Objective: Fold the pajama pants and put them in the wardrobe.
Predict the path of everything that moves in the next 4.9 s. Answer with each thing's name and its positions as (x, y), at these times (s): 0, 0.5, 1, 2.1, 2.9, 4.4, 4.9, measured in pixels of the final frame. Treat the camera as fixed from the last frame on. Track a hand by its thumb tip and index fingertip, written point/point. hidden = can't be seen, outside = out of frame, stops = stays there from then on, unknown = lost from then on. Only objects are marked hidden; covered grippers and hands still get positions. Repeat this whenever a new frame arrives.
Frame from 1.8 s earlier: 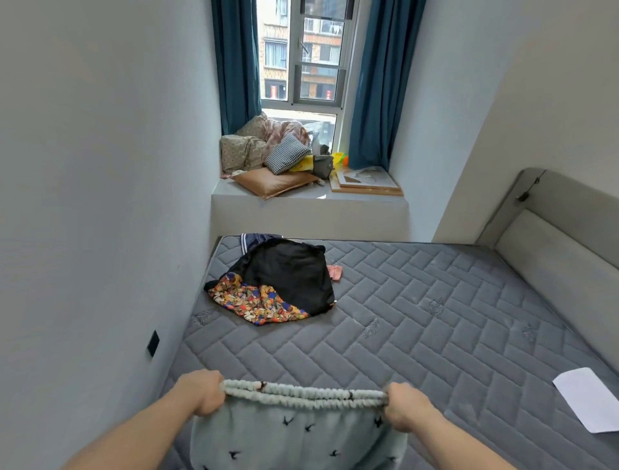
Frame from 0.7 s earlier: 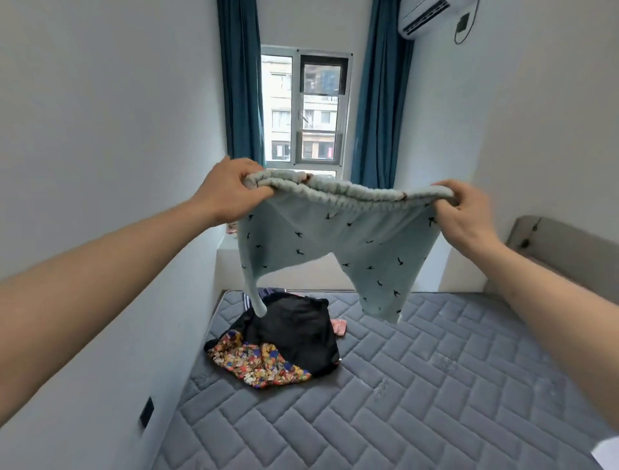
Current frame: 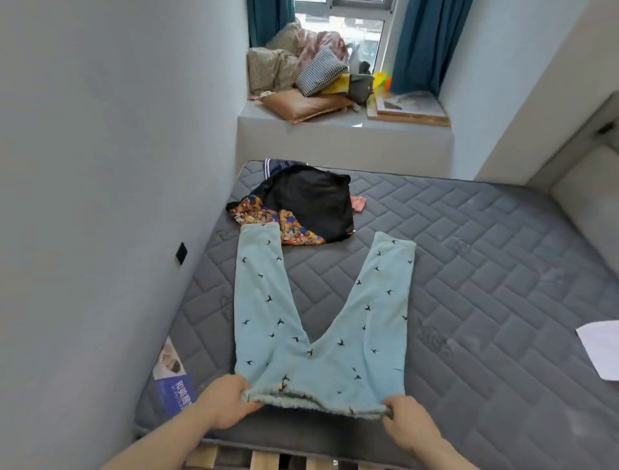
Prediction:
light blue patterned pajama pants: (319, 357) (317, 373) (312, 369) (339, 357) (356, 351) (371, 322) (373, 318)
left hand: (264, 398)/(244, 401) outside/(254, 463) (252, 459)/(245, 450) (316, 413)/(315, 385) (371, 455)/(376, 442) (393, 294)/(388, 290) (320, 302)/(309, 290)
right hand: (385, 413)/(386, 420) outside/(365, 466) outside/(360, 462) (394, 443)/(392, 422) (419, 432)/(416, 419) (388, 358)/(387, 357) (389, 328)/(394, 312)

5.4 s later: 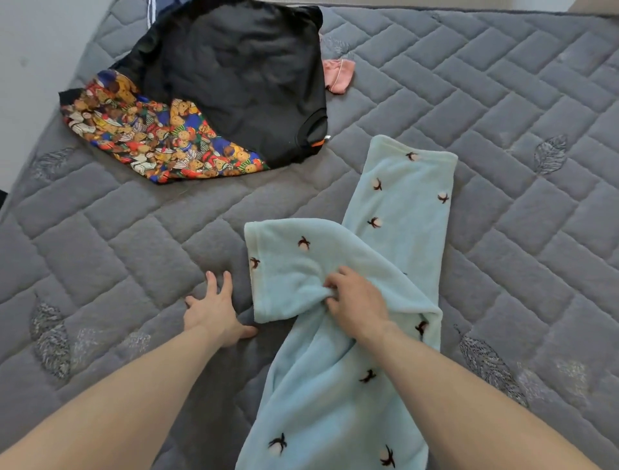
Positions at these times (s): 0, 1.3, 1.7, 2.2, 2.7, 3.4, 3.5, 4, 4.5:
light blue patterned pajama pants: (353, 329) (381, 275) (383, 266) (387, 265) (368, 391) (356, 441) (356, 439) (351, 423) outside
right hand: (329, 294)/(324, 283) (417, 180)/(415, 180) (434, 161)/(458, 169) (431, 160)/(432, 150) (436, 323)/(426, 302) outside/(396, 435) (420, 409)/(432, 365) (414, 322)/(429, 294) outside

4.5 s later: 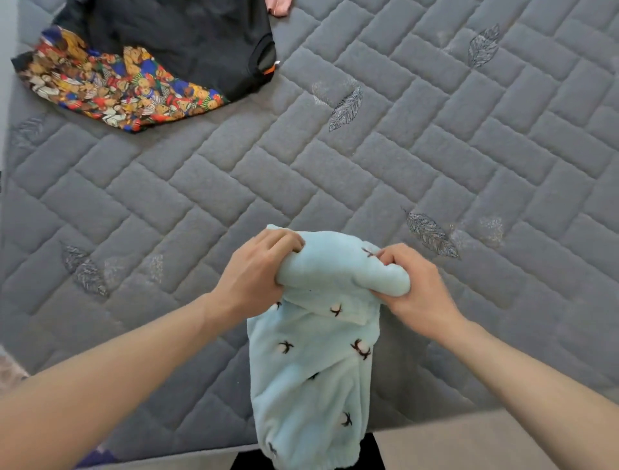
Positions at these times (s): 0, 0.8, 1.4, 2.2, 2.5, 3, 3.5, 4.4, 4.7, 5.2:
light blue patterned pajama pants: (314, 339) (310, 389) (315, 399) (304, 376) (307, 382) (312, 357) (309, 364) outside outside hidden
left hand: (275, 277)/(297, 253) outside/(289, 442) (307, 363)/(315, 338) (296, 358)/(271, 317) (258, 382)/(269, 359) (275, 369)/(264, 357) (245, 400)/(246, 376) (273, 463)/(267, 351) outside unknown
right hand: (371, 288)/(381, 274) outside/(354, 451) (332, 446)/(334, 441) (337, 384)/(382, 402) (340, 406)/(335, 403) (341, 362)/(343, 369) (336, 398)/(349, 375) outside/(375, 458) outside unknown

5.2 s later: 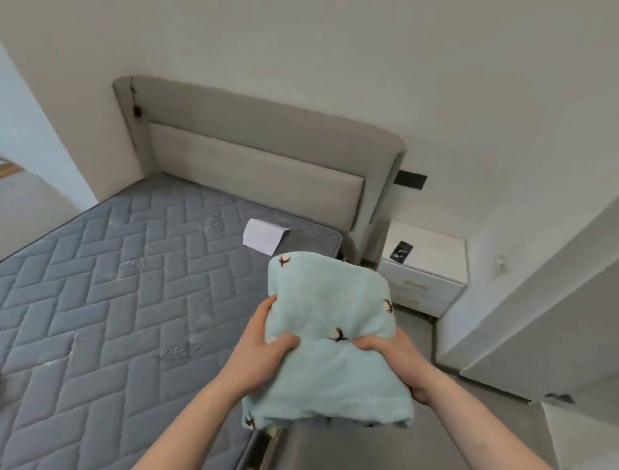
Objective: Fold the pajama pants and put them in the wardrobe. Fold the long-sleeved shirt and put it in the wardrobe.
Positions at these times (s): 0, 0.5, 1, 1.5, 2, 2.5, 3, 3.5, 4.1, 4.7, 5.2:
light blue patterned pajama pants: (331, 341) (607, 262) outside outside outside outside outside outside outside hidden hidden
left hand: (295, 336)/(284, 293) (544, 241)/(541, 201) outside outside outside outside outside outside outside (543, 202)/(549, 187) (398, 227)/(389, 211)
right hand: (354, 347)/(357, 323) (609, 272)/(600, 256) outside outside outside outside unknown

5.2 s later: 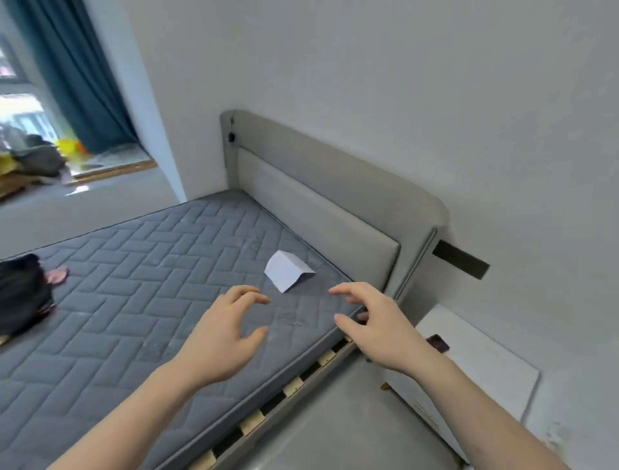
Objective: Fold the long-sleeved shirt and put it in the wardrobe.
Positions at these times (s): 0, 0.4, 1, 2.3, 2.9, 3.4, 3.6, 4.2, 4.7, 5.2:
black long-sleeved shirt with colorful print: (21, 296) (21, 296) (21, 296) (21, 296) (21, 296) outside outside outside outside outside
left hand: (266, 328)/(270, 303) (56, 406)/(54, 374) outside outside outside outside outside outside outside outside
right hand: (338, 315)/(330, 292) (161, 339)/(149, 317) outside outside outside outside outside outside outside outside

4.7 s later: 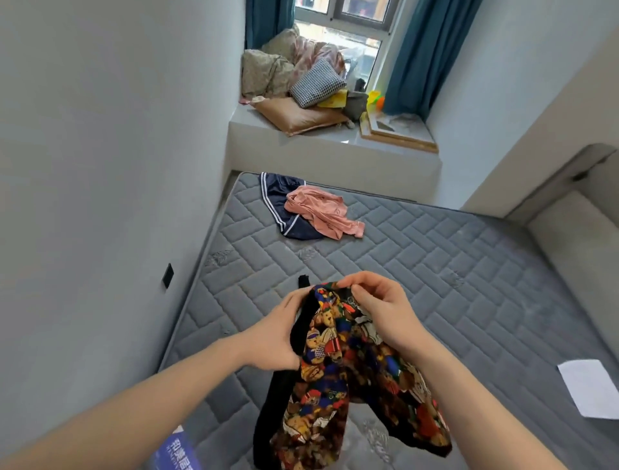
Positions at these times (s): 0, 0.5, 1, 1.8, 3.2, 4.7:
black long-sleeved shirt with colorful print: (339, 373) (343, 355) (336, 305) (337, 359) (344, 311) (380, 331)
left hand: (319, 364)/(317, 289) (331, 277)/(312, 278) (346, 221)/(341, 231) (315, 369)/(291, 346) (465, 201)/(452, 228) (298, 222)/(288, 237)
right hand: (352, 283)/(334, 286) (399, 323)/(406, 319) (425, 298)/(449, 276) (384, 302)/(370, 308) (308, 419)/(336, 367) (528, 326)/(541, 335)

